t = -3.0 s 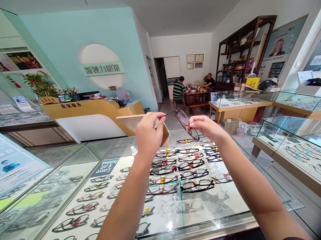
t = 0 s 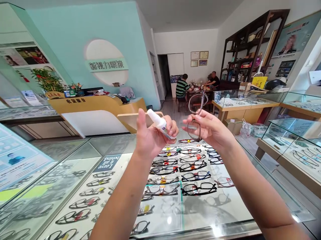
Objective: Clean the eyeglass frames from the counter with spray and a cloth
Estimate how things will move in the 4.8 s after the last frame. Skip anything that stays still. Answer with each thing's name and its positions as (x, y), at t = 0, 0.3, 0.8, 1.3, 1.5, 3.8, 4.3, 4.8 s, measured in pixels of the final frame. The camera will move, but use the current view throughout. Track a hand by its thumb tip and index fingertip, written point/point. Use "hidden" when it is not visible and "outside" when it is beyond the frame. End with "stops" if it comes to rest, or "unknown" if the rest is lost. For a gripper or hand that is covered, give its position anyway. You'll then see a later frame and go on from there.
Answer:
thin dark-rimmed round eyeglasses: (196, 116) (186, 124) (183, 126) (189, 120) (190, 120) (197, 117) stops
small white spray bottle: (160, 123) (162, 128) (167, 132) (172, 135) (175, 136) (124, 147) stops
left hand: (144, 107)/(165, 131) (155, 111)/(168, 133) (172, 119)/(172, 137) (177, 122)/(175, 140) (186, 131)/(175, 143) unknown
right hand: (194, 117)/(198, 119) (184, 124)/(189, 126) (182, 127)/(187, 129) (189, 120)/(193, 124) (190, 119)/(193, 122) (199, 113)/(198, 117) stops

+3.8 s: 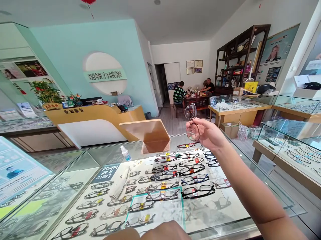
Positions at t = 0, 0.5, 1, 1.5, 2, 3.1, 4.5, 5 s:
thin dark-rimmed round eyeglasses: (192, 122) (193, 121) (192, 121) (193, 123) (194, 122) (198, 119) (184, 123) (181, 127)
beige cleaning cloth: (119, 183) (119, 183) (119, 183) (119, 183) (113, 198) (199, 142) (179, 142) (171, 141)
right hand: (193, 119)/(193, 122) (193, 119)/(193, 122) (193, 119)/(193, 122) (194, 120)/(194, 123) (195, 120)/(196, 123) (199, 115)/(194, 119) (183, 122)/(186, 128) (182, 126)/(185, 131)

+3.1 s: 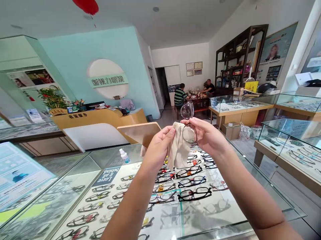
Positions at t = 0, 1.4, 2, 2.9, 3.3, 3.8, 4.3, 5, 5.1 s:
thin dark-rimmed round eyeglasses: (188, 121) (177, 125) (174, 129) (177, 127) (177, 126) (178, 126) (178, 127) (177, 125) (176, 125)
beige cleaning cloth: (179, 145) (168, 145) (156, 144) (161, 150) (165, 150) (169, 145) (170, 145) (169, 140) (167, 142)
left hand: (178, 128)/(180, 129) (176, 128)/(183, 133) (171, 126)/(171, 139) (172, 128)/(182, 138) (178, 132)/(184, 139) (181, 136)/(182, 136) (179, 133)/(184, 137) (181, 131)/(181, 129) (176, 129)/(180, 130)
right hand: (189, 118)/(185, 121) (174, 125)/(179, 130) (174, 128)/(178, 133) (176, 125)/(182, 130) (176, 125)/(178, 129) (177, 124)/(180, 128) (176, 125)/(180, 130) (175, 125)/(179, 130) (174, 126)/(178, 131)

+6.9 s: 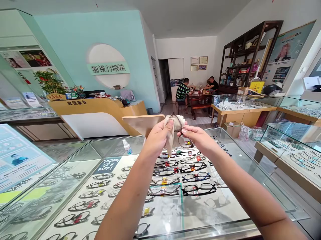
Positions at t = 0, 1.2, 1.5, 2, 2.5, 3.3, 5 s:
thin dark-rimmed round eyeglasses: (181, 131) (180, 132) (182, 133) (183, 133) (186, 130) (175, 128) (184, 117)
beige cleaning cloth: (173, 129) (173, 130) (174, 133) (178, 134) (174, 135) (168, 126) (153, 126)
left hand: (177, 119)/(182, 123) (183, 123)/(179, 121) (186, 127)/(180, 128) (184, 131)/(180, 129) (165, 113)/(172, 120) (158, 114)/(166, 106) (179, 124)/(159, 109)
right hand: (181, 131)/(178, 135) (180, 134)/(179, 141) (181, 135)/(181, 142) (183, 133)/(182, 138) (187, 128)/(184, 132) (174, 139)/(175, 142) unknown

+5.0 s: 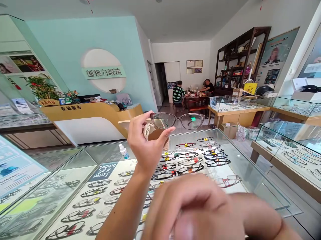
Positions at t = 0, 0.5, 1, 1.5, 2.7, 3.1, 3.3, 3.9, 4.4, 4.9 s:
thin dark-rimmed round eyeglasses: (178, 121) (180, 123) (176, 121) (169, 118) (169, 118) (167, 119) (167, 118) (164, 116) (165, 115) (167, 119)
beige cleaning cloth: (148, 130) (151, 133) (145, 133) (134, 136) (142, 133) (140, 133) (140, 133) (141, 130) (143, 130) (142, 135)
left hand: (173, 127)/(153, 113) (175, 128)/(155, 114) (170, 128)/(149, 114) (165, 126)/(138, 115) (166, 124)/(145, 115) (166, 124)/(143, 113) (165, 124)/(141, 111) (160, 121)/(140, 110) (162, 120)/(141, 111) (166, 125)/(138, 114)

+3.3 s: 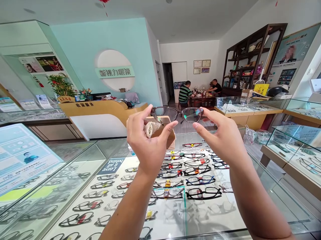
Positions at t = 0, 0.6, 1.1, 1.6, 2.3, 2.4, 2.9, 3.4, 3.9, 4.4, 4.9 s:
thin dark-rimmed round eyeglasses: (179, 115) (175, 112) (177, 112) (178, 115) (179, 114) (179, 114) (178, 114) (184, 121) (228, 157) (227, 165) (229, 164)
beige cleaning cloth: (151, 129) (152, 126) (154, 126) (153, 131) (156, 131) (156, 131) (163, 137) (180, 155) (172, 144) (133, 176) hidden
left hand: (177, 121)/(153, 107) (172, 117)/(152, 106) (173, 117)/(153, 107) (176, 122)/(150, 110) (178, 120)/(155, 108) (177, 120)/(154, 108) (171, 116)/(158, 112) (184, 123)/(187, 132) (196, 146)/(187, 142) (146, 178)/(136, 178) (139, 179)/(136, 175)
right hand: (195, 123)/(195, 111) (194, 120)/(196, 102) (193, 121)/(197, 101) (204, 110)/(198, 104) (204, 107)/(197, 110) (204, 107)/(198, 110) (206, 107)/(197, 112) (189, 133)/(187, 132) (229, 163)/(230, 163) (234, 176)/(234, 176) (236, 170)/(239, 172)

